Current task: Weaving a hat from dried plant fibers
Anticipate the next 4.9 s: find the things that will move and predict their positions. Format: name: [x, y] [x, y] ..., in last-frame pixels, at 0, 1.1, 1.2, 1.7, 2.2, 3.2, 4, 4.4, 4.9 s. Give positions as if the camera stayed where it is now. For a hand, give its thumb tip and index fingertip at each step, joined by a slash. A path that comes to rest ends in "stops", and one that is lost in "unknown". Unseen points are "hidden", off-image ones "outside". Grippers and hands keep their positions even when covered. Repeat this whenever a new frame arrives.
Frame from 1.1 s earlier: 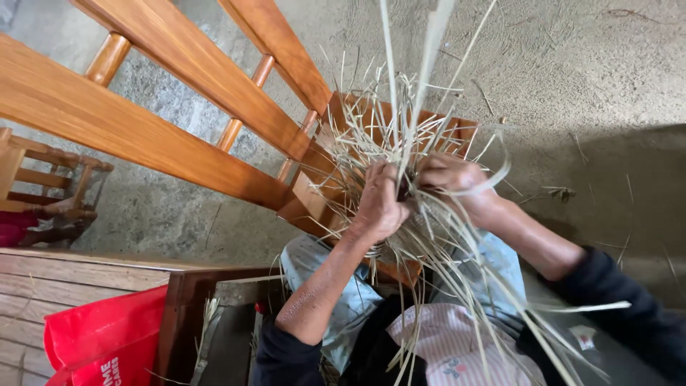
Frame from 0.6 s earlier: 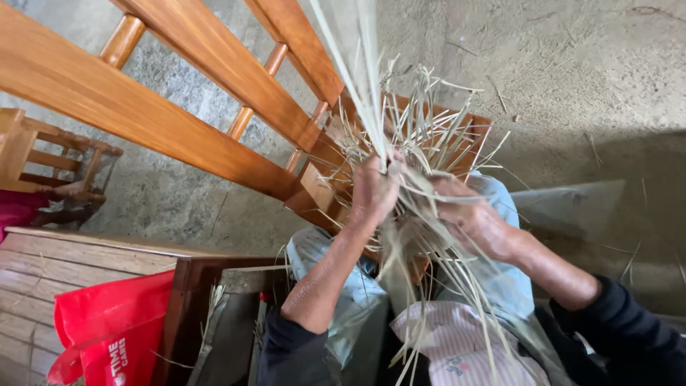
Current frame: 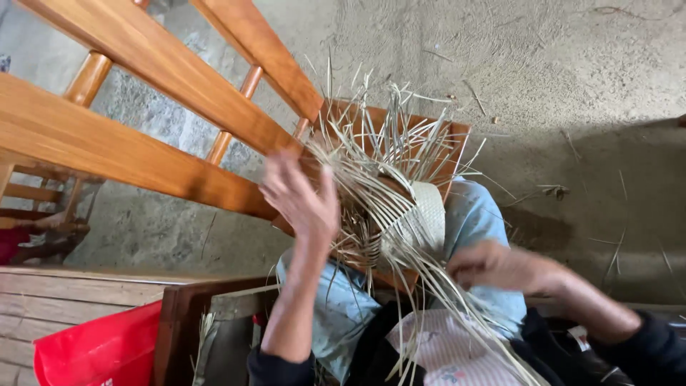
left hand: [321, 166]/[289, 154] [371, 181]/[377, 181] [320, 150]/[326, 135] [431, 237]/[423, 220] [431, 249]/[422, 227] [400, 201]/[391, 205] [363, 235]/[357, 242] [371, 235]/[368, 233] [380, 229]/[375, 227]
right hand: [458, 277]/[448, 273] [430, 183]/[417, 176] [428, 188]/[423, 175] [411, 201]/[410, 192] [418, 192]/[421, 190] [413, 217]/[417, 186] [440, 193]/[428, 184] [442, 187]/[429, 186] [449, 194]/[433, 190]

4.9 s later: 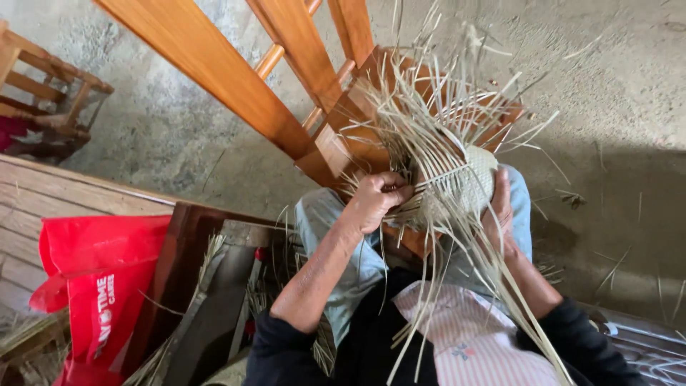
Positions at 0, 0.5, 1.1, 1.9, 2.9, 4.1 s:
partly woven straw hat: [445, 177] [445, 175] [446, 173] [452, 177] [448, 182] [422, 180]
left hand: [414, 195]/[408, 192] [394, 192]/[393, 187] [425, 182]/[415, 180] [421, 183]/[419, 183] [435, 204]/[411, 203] [396, 197]/[374, 192]
right hand: [500, 174]/[480, 168] [444, 174]/[450, 167] [442, 172]/[449, 163] [468, 209]/[477, 171] [428, 82]/[440, 54] [453, 170]/[478, 138]

